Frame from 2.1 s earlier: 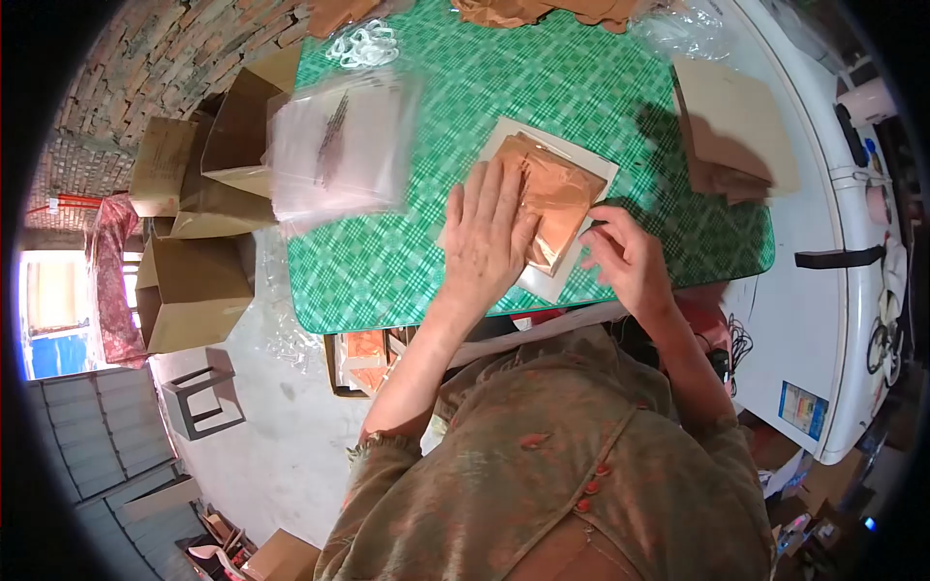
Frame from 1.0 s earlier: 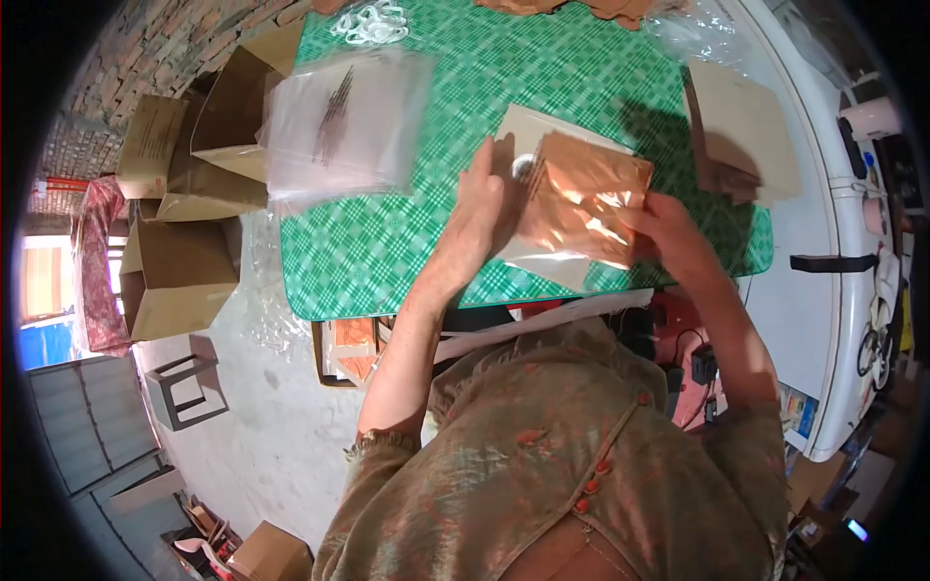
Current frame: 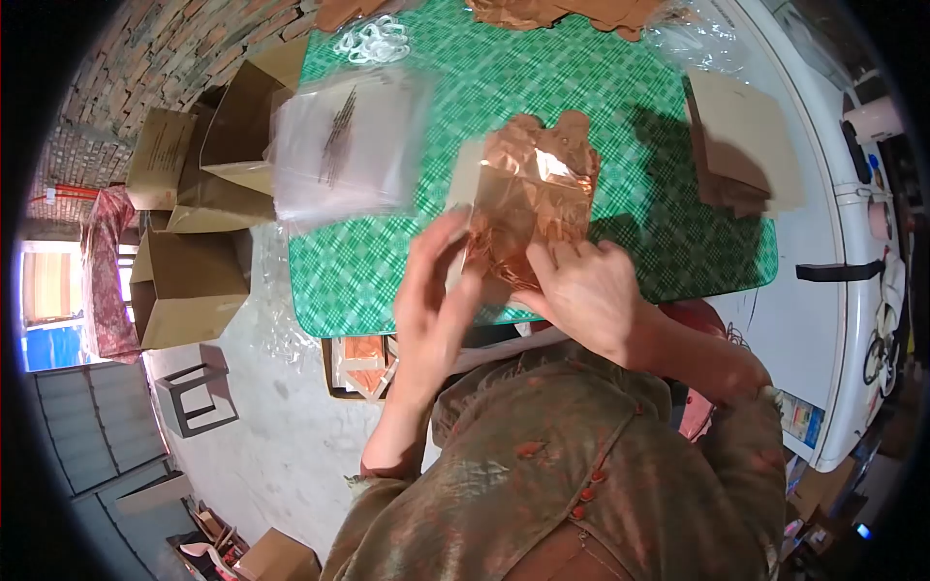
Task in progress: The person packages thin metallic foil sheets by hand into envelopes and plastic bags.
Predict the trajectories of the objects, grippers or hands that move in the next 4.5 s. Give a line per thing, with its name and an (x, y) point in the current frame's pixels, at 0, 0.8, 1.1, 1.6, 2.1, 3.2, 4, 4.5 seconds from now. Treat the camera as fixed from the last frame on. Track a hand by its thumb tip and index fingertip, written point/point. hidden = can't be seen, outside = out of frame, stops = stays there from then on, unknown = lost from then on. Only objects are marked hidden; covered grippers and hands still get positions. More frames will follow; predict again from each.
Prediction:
copper foil balloon: (533, 203) (523, 203) (526, 206) (534, 206) (539, 205) (555, 203) (575, 182) (560, 189)
left hand: (476, 280)/(457, 222) (515, 350)/(509, 281) (537, 276)/(519, 211) (543, 279)/(532, 218) (542, 280)/(532, 217) (482, 228)/(447, 175) (551, 138)/(554, 99) (551, 142)/(565, 119)
right hand: (529, 290)/(548, 272) (562, 261)/(561, 224) (553, 206)/(538, 178) (508, 160)/(483, 150) (498, 151)/(498, 136) (573, 133)/(578, 133) (622, 204)/(621, 187) (610, 214)/(605, 209)

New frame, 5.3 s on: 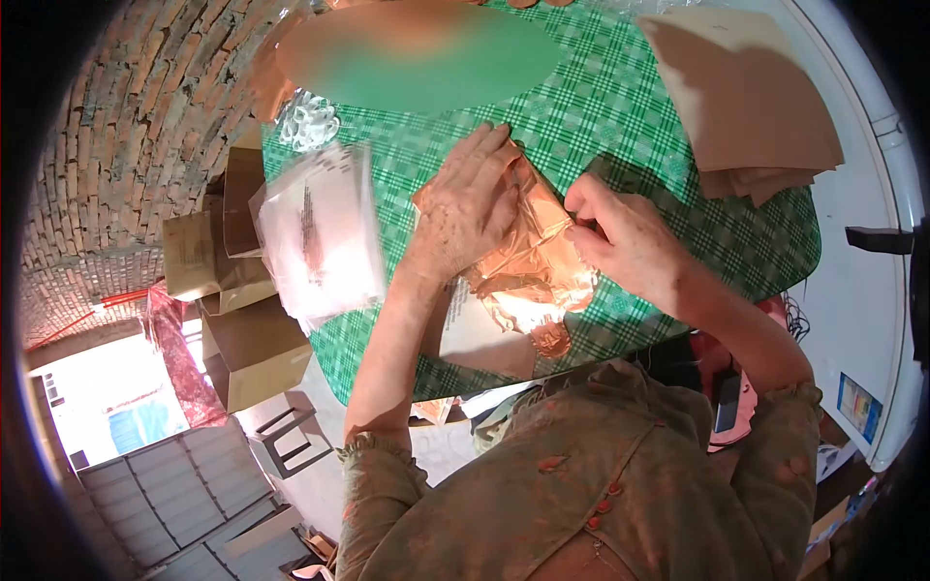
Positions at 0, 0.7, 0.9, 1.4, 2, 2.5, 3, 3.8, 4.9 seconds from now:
copper foil balloon: (520, 240) (519, 242) (521, 243) (512, 257) (507, 253) (508, 252) (519, 244) (518, 182) (515, 171)
left hand: (502, 192)/(519, 143) (501, 191)/(528, 149) (502, 189)/(527, 147) (503, 189)/(519, 143) (520, 214)/(520, 150) (528, 250)/(529, 196) (541, 278)/(536, 206) (543, 172)/(559, 146) (534, 159)/(548, 144)
right hand: (571, 230)/(577, 208) (580, 226)/(590, 221) (593, 252)/(581, 227) (598, 282)/(562, 249) (575, 238)/(582, 233) (563, 224)/(569, 210) (586, 242)/(580, 222) (604, 207)/(603, 162) (580, 211)/(568, 193)

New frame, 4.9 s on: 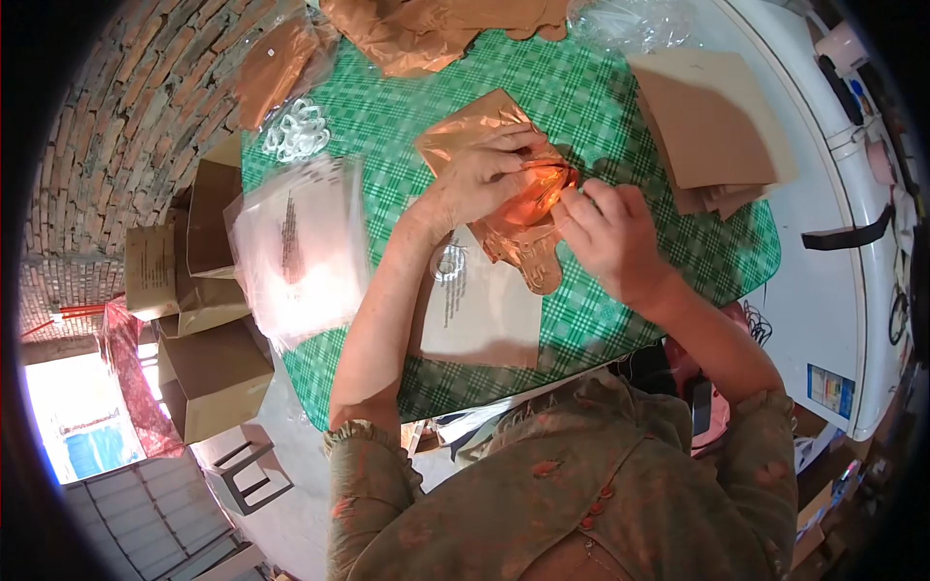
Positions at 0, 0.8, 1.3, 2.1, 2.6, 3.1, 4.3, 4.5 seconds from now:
left hand: (529, 179)/(540, 166) (527, 178)/(539, 167) (529, 183)/(535, 181) (523, 172)/(547, 163) (510, 151)/(516, 113) (532, 171)/(528, 124) (543, 189)/(528, 121) (544, 190)/(527, 121)
right hand: (573, 227)/(564, 209) (527, 232)/(530, 226) (515, 247)/(515, 230) (515, 265)/(510, 223) (511, 268)/(509, 223) (510, 269)/(507, 221) (557, 172)/(553, 158) (563, 185)/(556, 169)

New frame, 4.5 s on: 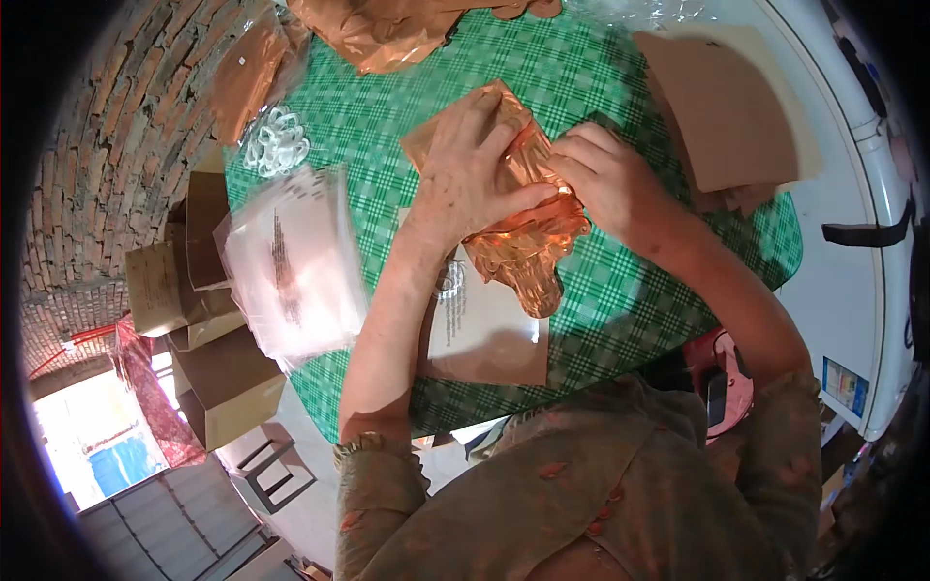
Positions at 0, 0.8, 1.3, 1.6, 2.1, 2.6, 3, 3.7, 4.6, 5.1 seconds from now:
copper foil balloon: (509, 186) (508, 191) (505, 190) (502, 189) (546, 232) (564, 262) (562, 262) (562, 262) (562, 262) (571, 259)
clear bag with cardboard insert: (485, 314) (485, 314) (485, 314) (485, 314) (485, 314) (486, 326) (429, 377) (365, 408) (371, 399) (371, 399)
left hand: (546, 191)/(523, 113) (547, 192)/(518, 120) (548, 192)/(516, 119) (547, 195)/(521, 123) (591, 242)/(581, 154) (561, 411)/(536, 324) (493, 446)/(447, 385) (424, 393)/(412, 365) (500, 272)/(504, 238) (515, 255)/(508, 240)
right hand: (567, 188)/(558, 170) (579, 202)/(558, 170) (576, 185)/(552, 160) (592, 204)/(574, 186) (620, 206)/(609, 173) (624, 267)/(618, 221) (606, 275)/(598, 234) (604, 270)/(597, 215) (610, 247)/(608, 189) (614, 245)/(613, 189)

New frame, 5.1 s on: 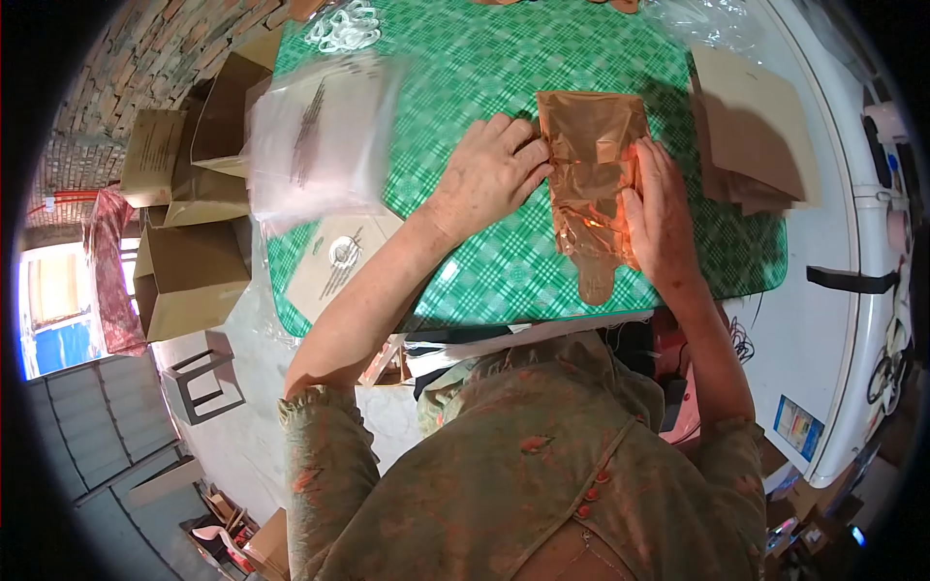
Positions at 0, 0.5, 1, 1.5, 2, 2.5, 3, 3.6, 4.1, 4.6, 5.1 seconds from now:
copper foil balloon: (594, 183) (603, 186) (610, 183) (606, 196) (600, 195) (606, 193) (610, 195) (611, 199) (604, 233) (586, 275) (584, 280)
left hand: (543, 171)/(542, 155) (557, 166)/(555, 150) (563, 176)/(591, 135) (560, 181)/(584, 147) (570, 132)/(589, 89) (620, 143)/(614, 88) (615, 144)/(611, 94) (617, 143)/(612, 95) (609, 178)/(616, 126) (600, 226)/(618, 173) (595, 239)/(616, 177)
right hand: (629, 193)/(642, 143) (651, 185)/(658, 142) (654, 185)/(659, 143) (593, 172)/(599, 115) (593, 170)/(596, 117) (598, 169)/(608, 115) (618, 146)/(631, 110) (646, 163)/(641, 129) (663, 295)/(673, 233) (624, 321)/(612, 303) (618, 315)/(614, 304)

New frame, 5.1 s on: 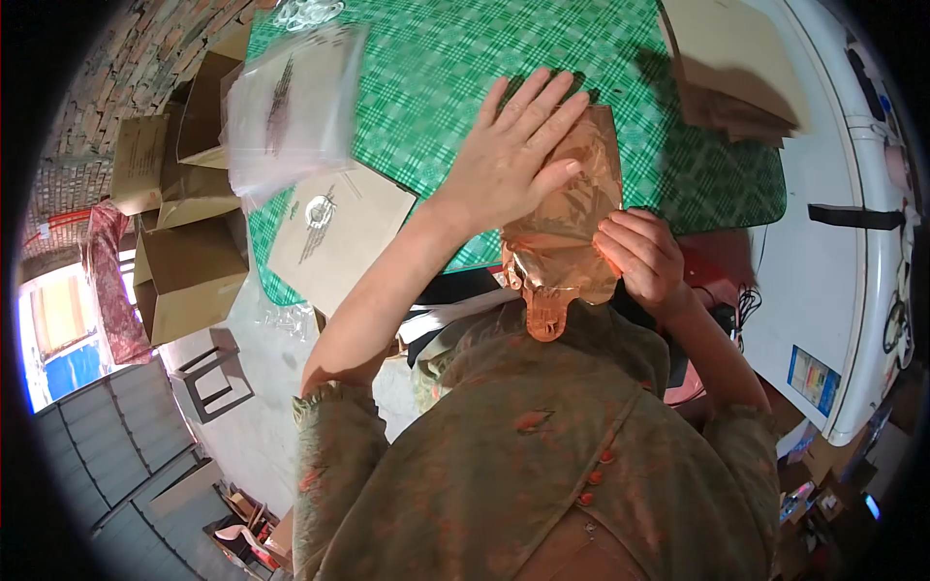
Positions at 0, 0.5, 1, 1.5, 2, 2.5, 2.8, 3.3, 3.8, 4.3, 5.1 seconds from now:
copper foil balloon: (561, 208) (556, 206) (555, 197) (554, 173) (555, 172) (555, 168) stops
left hand: (569, 165)/(582, 99) (506, 285)/(526, 240) (506, 264)/(519, 239) (516, 239)/(504, 229) (516, 250)/(510, 229) (518, 243)/(505, 230) (517, 224)/(505, 221) (513, 210)/(505, 217) (514, 213)/(507, 215) (512, 209)/(502, 195) (591, 262)/(578, 160)
right hand: (606, 250)/(599, 236) (605, 245)/(600, 235) (609, 242)/(606, 228) (611, 231)/(619, 217) (618, 244)/(619, 226) (616, 238)/(621, 222) (615, 219)/(623, 194) (613, 208)/(617, 177) (613, 199)/(614, 180) (612, 193)/(614, 176) (635, 198)/(637, 168)

